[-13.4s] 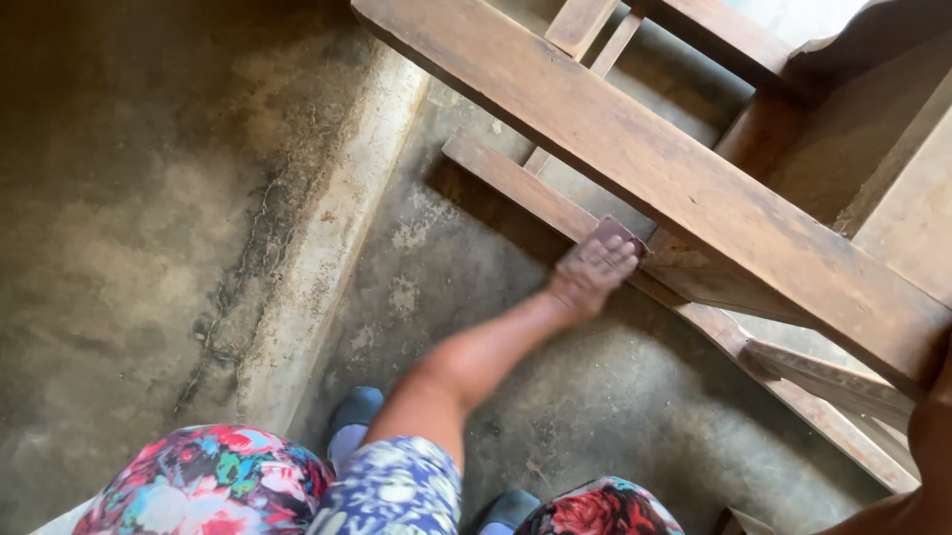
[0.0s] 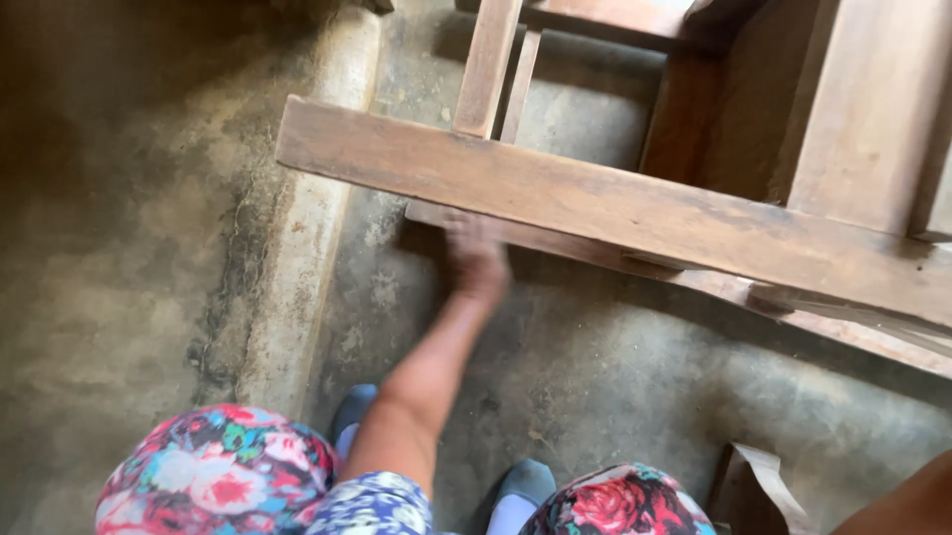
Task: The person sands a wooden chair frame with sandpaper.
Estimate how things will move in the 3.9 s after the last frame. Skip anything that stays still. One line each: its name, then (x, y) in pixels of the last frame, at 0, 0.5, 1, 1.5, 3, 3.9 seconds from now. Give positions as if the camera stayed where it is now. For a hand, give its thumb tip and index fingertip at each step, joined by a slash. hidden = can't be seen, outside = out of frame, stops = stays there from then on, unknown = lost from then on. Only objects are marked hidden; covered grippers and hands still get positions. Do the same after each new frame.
wooden chair: hidden (736, 220) (720, 200) (708, 283) (653, 236) (661, 248)
reddish-brown sandpaper: (473, 226) (426, 240) (544, 352) (524, 220) (595, 300) (508, 213)
left hand: (509, 242)/(504, 218) (460, 239)/(447, 240) (571, 373)/(561, 338) (528, 247)/(543, 220) (587, 310)/(602, 286) (523, 251)/(531, 223)

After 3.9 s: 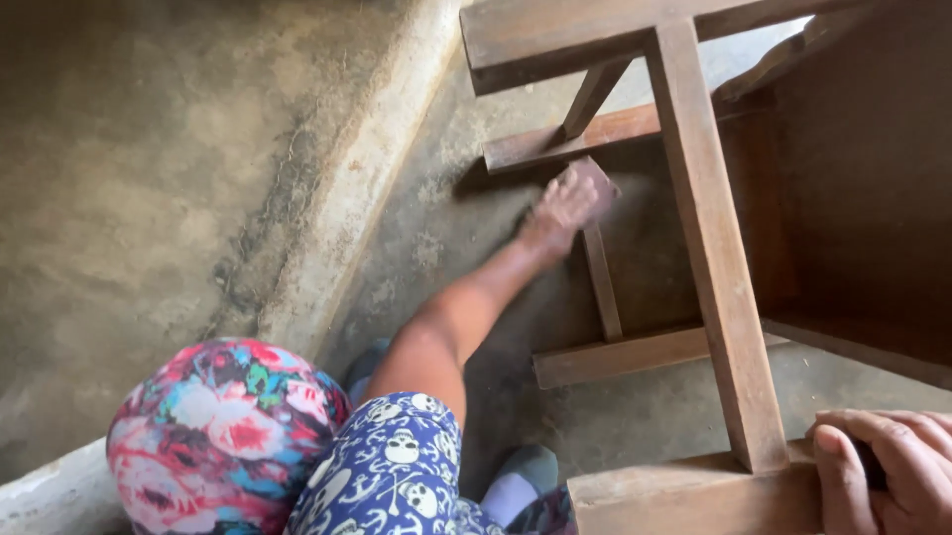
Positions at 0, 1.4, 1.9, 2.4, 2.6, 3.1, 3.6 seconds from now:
reddish-brown sandpaper: (589, 187) (605, 298) (600, 244) (599, 184) (603, 286) (585, 205) (583, 198)
left hand: (584, 225)/(606, 202) (589, 308)/(617, 300) (577, 261)/(611, 259) (593, 206)/(613, 188) (596, 299)/(620, 281) (585, 238)/(601, 215) (586, 243)/(601, 219)
right hand: (817, 425)/(824, 431) (806, 429)/(815, 434) (823, 437)/(835, 435) (848, 444)/(850, 442) (832, 437)/(843, 436) (826, 428)/(838, 427) (826, 410)/(836, 414)

